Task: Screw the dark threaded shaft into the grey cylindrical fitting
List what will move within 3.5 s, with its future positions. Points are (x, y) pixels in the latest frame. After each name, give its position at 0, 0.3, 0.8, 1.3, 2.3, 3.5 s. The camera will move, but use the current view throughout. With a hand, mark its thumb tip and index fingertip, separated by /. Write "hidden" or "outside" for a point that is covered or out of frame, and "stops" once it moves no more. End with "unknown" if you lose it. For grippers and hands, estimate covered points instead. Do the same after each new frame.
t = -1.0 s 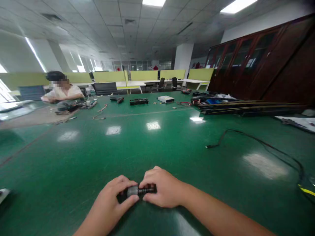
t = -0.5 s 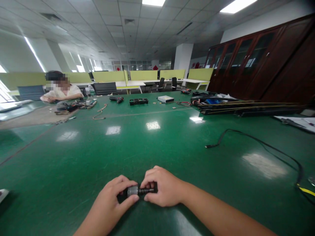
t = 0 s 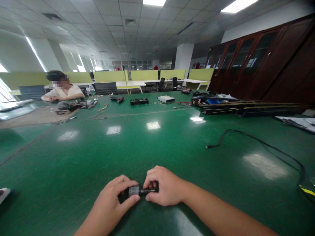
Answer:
dark spring-like threaded shaft piece: (147, 191) (147, 191) (147, 191) (148, 190) (158, 187) (146, 189)
right hand: (147, 200)/(146, 193) (146, 200)/(147, 193) (145, 198)/(147, 192) (146, 198)/(147, 192) (157, 195)/(156, 191) (142, 200)/(140, 191)

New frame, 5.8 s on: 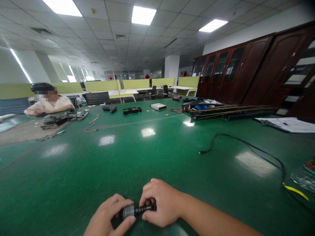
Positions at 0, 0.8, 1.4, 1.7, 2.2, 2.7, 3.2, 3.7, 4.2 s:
dark spring-like threaded shaft piece: (143, 209) (154, 203) (142, 210) stops
right hand: (143, 220)/(140, 212) (153, 212)/(153, 207) (147, 222)/(140, 211) (146, 222)/(140, 211) (146, 222)/(139, 211) (144, 221)/(140, 211) (143, 220)/(139, 211) (140, 224)/(137, 212) (140, 225)/(140, 213)

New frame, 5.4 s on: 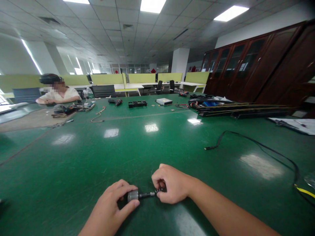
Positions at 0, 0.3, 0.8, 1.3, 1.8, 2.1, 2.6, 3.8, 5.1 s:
dark spring-like threaded shaft piece: (159, 191) (158, 192) (145, 196) (145, 195) (145, 195) (146, 195) (146, 196) (146, 195) (150, 189)
right hand: (160, 196)/(160, 192) (158, 198)/(158, 194) (152, 203)/(143, 195) (149, 205)/(144, 194) (146, 207)/(141, 194) (143, 203)/(143, 197) (144, 206)/(142, 198) (144, 206)/(146, 197) (151, 195)/(151, 192)

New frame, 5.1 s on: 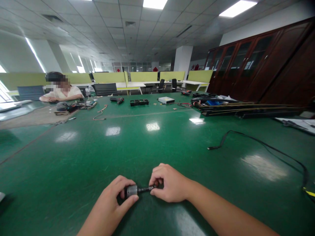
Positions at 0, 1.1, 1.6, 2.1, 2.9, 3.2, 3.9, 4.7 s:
dark spring-like threaded shaft piece: (151, 187) (147, 193) (148, 192) (148, 193) (155, 190) (159, 186) (146, 192) (147, 193)
right hand: (153, 193)/(152, 190) (145, 203)/(142, 195) (145, 203)/(143, 195) (145, 204)/(145, 194) (157, 195)/(157, 192) (159, 189)/(160, 187) (152, 199)/(144, 191) (146, 204)/(143, 193)

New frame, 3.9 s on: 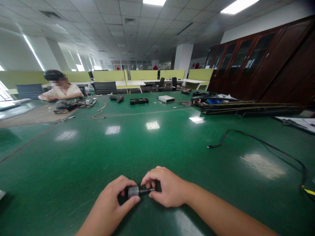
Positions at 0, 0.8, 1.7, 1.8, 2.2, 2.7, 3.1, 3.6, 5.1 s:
dark spring-like threaded shaft piece: (146, 191) (146, 192) (147, 192) (147, 192) (147, 192) (160, 187) (158, 187) (146, 191) (146, 190)
right hand: (152, 198)/(143, 189) (146, 202)/(142, 191) (146, 201)/(143, 193) (147, 200)/(144, 194) (145, 204)/(147, 194) (160, 190)/(159, 189) (159, 192)/(158, 189) (152, 199)/(147, 191) (146, 198)/(142, 192)

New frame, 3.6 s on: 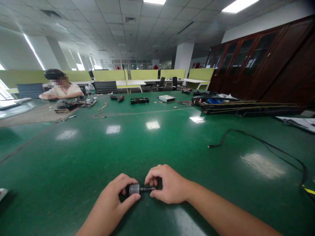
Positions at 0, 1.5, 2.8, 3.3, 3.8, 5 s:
dark spring-like threaded shaft piece: (147, 189) (147, 189) (147, 189) (150, 188) (156, 187) (146, 189)
right hand: (153, 197)/(148, 189) (146, 196)/(143, 191) (146, 200)/(146, 192) (149, 197)/(150, 191) (157, 193)/(157, 189) (153, 192)/(145, 186)

